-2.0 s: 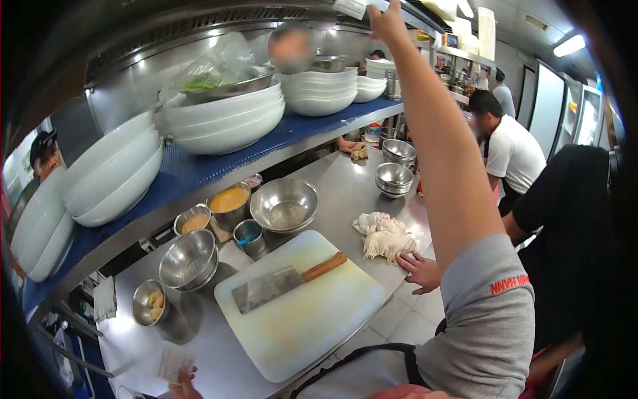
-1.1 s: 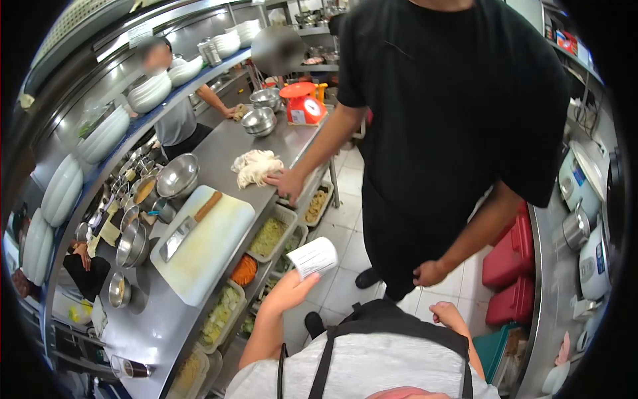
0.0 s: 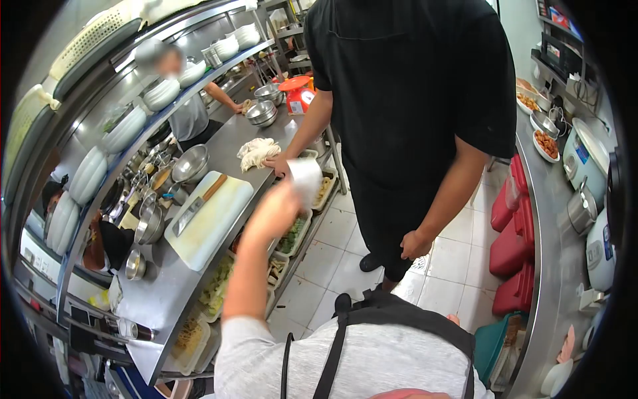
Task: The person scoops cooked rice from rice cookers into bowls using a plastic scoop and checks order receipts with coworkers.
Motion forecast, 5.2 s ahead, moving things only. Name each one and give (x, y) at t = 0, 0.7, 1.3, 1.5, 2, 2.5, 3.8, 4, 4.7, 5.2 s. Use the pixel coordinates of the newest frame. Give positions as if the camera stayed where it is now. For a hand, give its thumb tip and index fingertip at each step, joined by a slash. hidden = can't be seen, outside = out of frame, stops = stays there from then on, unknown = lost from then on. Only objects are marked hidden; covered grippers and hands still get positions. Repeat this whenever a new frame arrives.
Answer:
white paper order receipt: (305, 180) (376, 179) (389, 262) (394, 258) (359, 251) (358, 256) (442, 297) (439, 299) (466, 304) (473, 314)
left hand: (295, 195)/(297, 187) (353, 193)/(354, 192) (384, 271)/(388, 273) (382, 269)/(385, 270) (346, 261)/(346, 265) (343, 267)/(347, 268) (429, 310)/(428, 306) (425, 310)/(423, 308) (457, 316)/(453, 313) (463, 324)/(458, 322)
right hand: (445, 322)/(445, 324) (443, 331)/(444, 331) (440, 338)/(441, 337) (438, 341)/(439, 340) (422, 345)/(424, 344) (405, 362)/(406, 362) (455, 372)/(453, 372) (456, 373)/(454, 373) (452, 388)/(449, 388) (431, 397)/(432, 394)

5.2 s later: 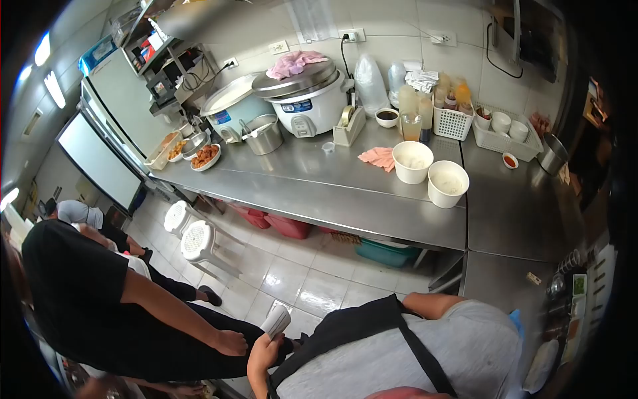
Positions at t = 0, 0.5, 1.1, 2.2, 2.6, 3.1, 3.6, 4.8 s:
white paper order receipt: (276, 321) (289, 320) (273, 315) hidden hidden hidden hidden (155, 381)
left hand: (281, 335)/(282, 336) (295, 334)/(301, 339) (284, 326)/(290, 322) unknown
right hand: (404, 314)/(402, 311) (316, 321)/(304, 316) (290, 312)/(285, 315) (237, 305)/(236, 306) (189, 317)/(195, 300) (189, 342)/(195, 327) (194, 333)/(200, 319) (213, 375)/(211, 365)

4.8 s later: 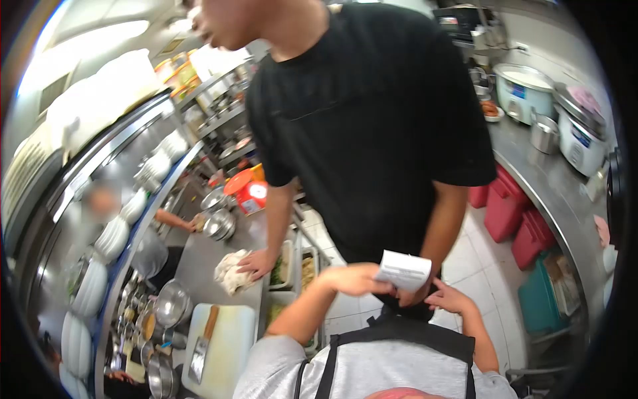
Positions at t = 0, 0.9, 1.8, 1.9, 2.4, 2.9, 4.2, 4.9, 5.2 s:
white paper order receipt: (404, 270) (463, 237) (419, 309) (422, 309) (436, 303) (471, 289) (556, 322) (550, 331) (550, 326)
left hand: (390, 290)/(397, 290) (463, 251)/(463, 249) (419, 323)/(418, 329) (421, 324)/(418, 332) (436, 319)/(438, 325) (480, 308)/(487, 312) (556, 338)/(554, 344) (545, 342)/(542, 351) (542, 337)/(542, 344)
right hand: (430, 299)/(429, 288) (458, 328)/(459, 332) (395, 332)/(391, 333) (397, 333)/(394, 333) (417, 329)/(410, 330) (457, 322)/(447, 325) (525, 352)/(520, 342) (520, 364)/(514, 357) (526, 359)/(520, 353)

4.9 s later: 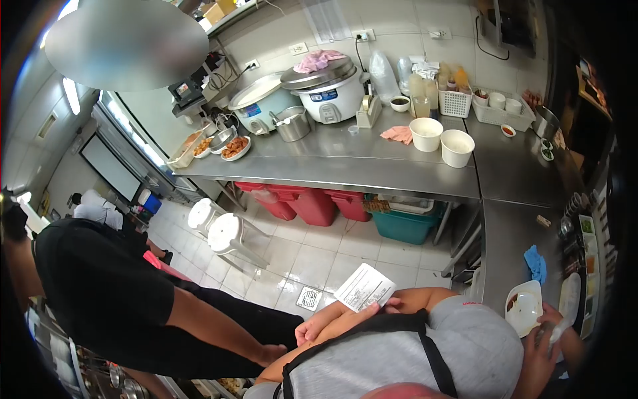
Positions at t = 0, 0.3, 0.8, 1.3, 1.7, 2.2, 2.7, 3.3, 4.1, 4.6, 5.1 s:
white paper order receipt: (365, 288) (353, 290) (325, 302) (316, 294) (383, 221) (408, 180) (383, 137) (385, 132) (441, 23) outside hidden
left hand: (364, 303)/(381, 301) (348, 307)/(367, 302) (325, 318)/(344, 310) (331, 303)/(347, 299) (397, 234)/(409, 235) (411, 195)/(424, 195) (372, 138)/(384, 150) (376, 128)/(383, 134) (375, 152)/(376, 153) (379, 151)/(379, 153) (379, 150)/(377, 154)
right hand: (384, 316)/(375, 315) (382, 311)/(375, 310) (366, 314)/(361, 316) (349, 310)/(345, 316) (402, 257)/(406, 262) (415, 163)/(407, 168) (386, 133)/(382, 132) (391, 128)/(389, 127) (454, 28)/(445, 20) outside (463, 29)/(461, 23)

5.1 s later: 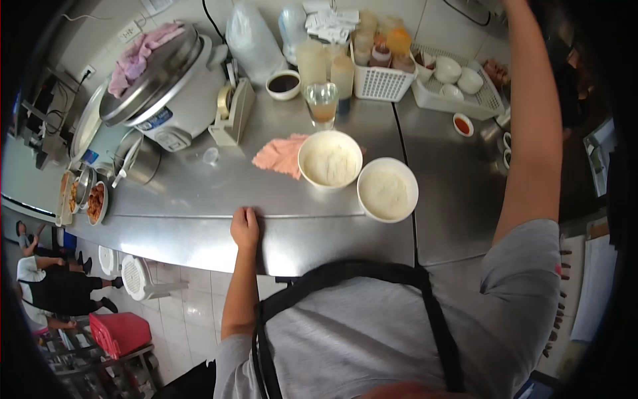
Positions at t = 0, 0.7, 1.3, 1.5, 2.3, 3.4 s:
white paper bowl of rice: (330, 161) (303, 170) (241, 177) (216, 178) (192, 203) (192, 203)
white paper bowl of rice: (387, 190) (356, 217) (292, 206) (267, 199) (229, 211) (229, 211)
left hand: (250, 207)/(250, 210) (336, 198)/(322, 185) (273, 196)/(261, 185) (244, 193)/(234, 188) (166, 343)/(167, 339) unknown
right hand: outside (372, 234)/(387, 208) (381, 296)/(384, 284) (374, 292)/(379, 278) (252, 312)/(244, 302) (186, 359)/(188, 356)

